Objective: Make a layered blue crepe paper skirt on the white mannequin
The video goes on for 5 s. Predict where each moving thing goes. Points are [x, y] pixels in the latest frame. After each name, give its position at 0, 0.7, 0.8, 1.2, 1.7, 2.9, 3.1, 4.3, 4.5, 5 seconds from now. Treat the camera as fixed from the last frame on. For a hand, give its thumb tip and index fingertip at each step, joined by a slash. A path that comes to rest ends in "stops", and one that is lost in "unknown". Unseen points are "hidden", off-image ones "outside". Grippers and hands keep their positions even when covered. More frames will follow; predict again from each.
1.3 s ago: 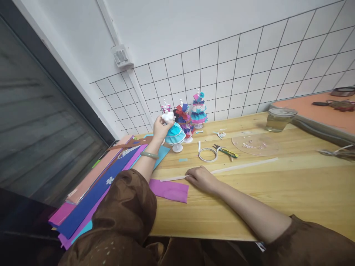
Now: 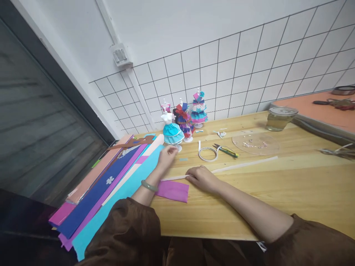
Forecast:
small piece of white tape: [200, 145] [200, 145] [200, 145] [200, 145] [200, 145] [184, 166] [186, 166] [184, 166] [183, 166] [184, 163]
left hand: [176, 149]/[175, 148] [183, 158]/[185, 159] [183, 158]/[185, 159] [183, 162]/[187, 158] [182, 161]/[184, 156] [187, 164]/[185, 153] [187, 163]/[186, 154] [184, 160]/[185, 160] [183, 159]/[184, 161] [185, 161]/[187, 163]
right hand: [187, 176]/[187, 179] [187, 175]/[188, 180] [187, 175]/[187, 179] [187, 174]/[187, 177] [203, 144]/[203, 140] [185, 162]/[187, 162] [186, 162]/[189, 160] [187, 166]/[181, 164] [186, 167]/[180, 164] [185, 165]/[185, 165]

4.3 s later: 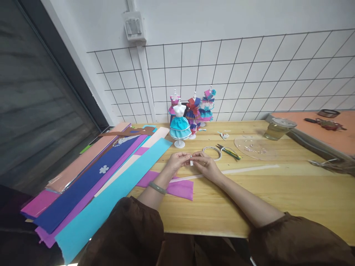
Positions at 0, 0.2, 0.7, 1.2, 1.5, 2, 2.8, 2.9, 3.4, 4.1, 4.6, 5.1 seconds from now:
small piece of white tape: [191, 162] [190, 162] [191, 159] [194, 158] [195, 156] [195, 157] [195, 160] [195, 160] [193, 158] stops
right hand: [194, 163]/[188, 160] [193, 164]/[187, 160] [193, 161]/[192, 161] [194, 159]/[195, 157] [195, 158]/[195, 154] [195, 157]/[196, 157] [195, 158]/[195, 155] [195, 157]/[194, 156] [194, 159]/[193, 159] [196, 161]/[192, 161] stops

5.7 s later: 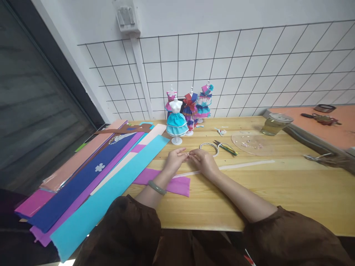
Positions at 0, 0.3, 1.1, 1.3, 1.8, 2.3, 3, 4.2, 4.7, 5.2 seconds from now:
left hand: [189, 155]/[186, 148] [189, 155]/[186, 148] [190, 155]/[187, 149] [190, 155]/[186, 147] [187, 152]/[183, 146] [169, 150]/[167, 141] [158, 151]/[160, 150] [158, 151]/[160, 151] [155, 150]/[157, 150] [154, 151]/[155, 150]
right hand: [190, 156]/[189, 156] [191, 156]/[189, 156] [189, 156]/[187, 155] [190, 155]/[186, 154] [196, 150]/[194, 151] [222, 127]/[223, 124] [209, 150]/[206, 149] unknown

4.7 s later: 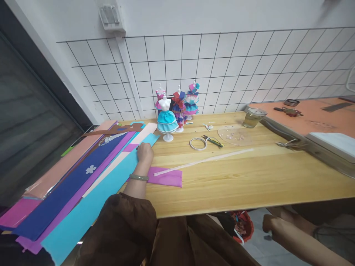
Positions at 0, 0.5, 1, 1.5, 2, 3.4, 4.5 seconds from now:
long narrow cream paper strip: [207, 160] [207, 160] [205, 159] [240, 161] [243, 161] [247, 161] [247, 161]
wide turquoise crepe paper sheet: [105, 188] [105, 188] [105, 188] [105, 188] [105, 188] [163, 175] [167, 188]
left hand: [147, 148]/[149, 148] [146, 149]/[148, 148] [147, 150]/[149, 151] [148, 149]/[149, 149] [146, 149]/[147, 148] [185, 161]/[182, 145] [149, 170]/[153, 166]

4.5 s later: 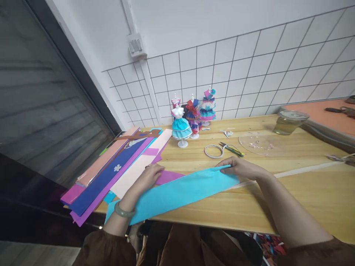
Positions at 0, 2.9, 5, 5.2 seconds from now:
wide turquoise crepe paper sheet: [177, 193] [168, 185] stops
magenta crepe paper strip: [165, 177] [162, 155] stops
right hand: [221, 173]/[216, 173] [213, 164]/[208, 162] stops

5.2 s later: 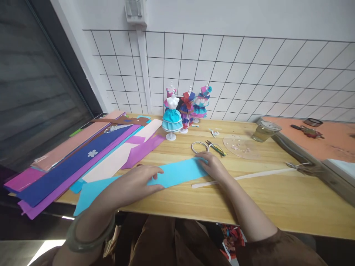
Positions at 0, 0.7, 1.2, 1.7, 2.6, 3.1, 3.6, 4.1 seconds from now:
left hand: [160, 187]/[162, 177] [154, 174]/[154, 171] [153, 166]/[162, 159] [168, 156]/[169, 154] [172, 155]/[172, 158] [172, 155]/[173, 157] [171, 154]/[171, 156] [172, 154]/[169, 158]
right hand: [200, 161]/[194, 157] [208, 155]/[200, 149] [201, 151]/[198, 145] [201, 158]/[200, 153] [200, 156]/[200, 158] [200, 155]/[199, 158] [200, 155]/[197, 154] [199, 154]/[197, 155]

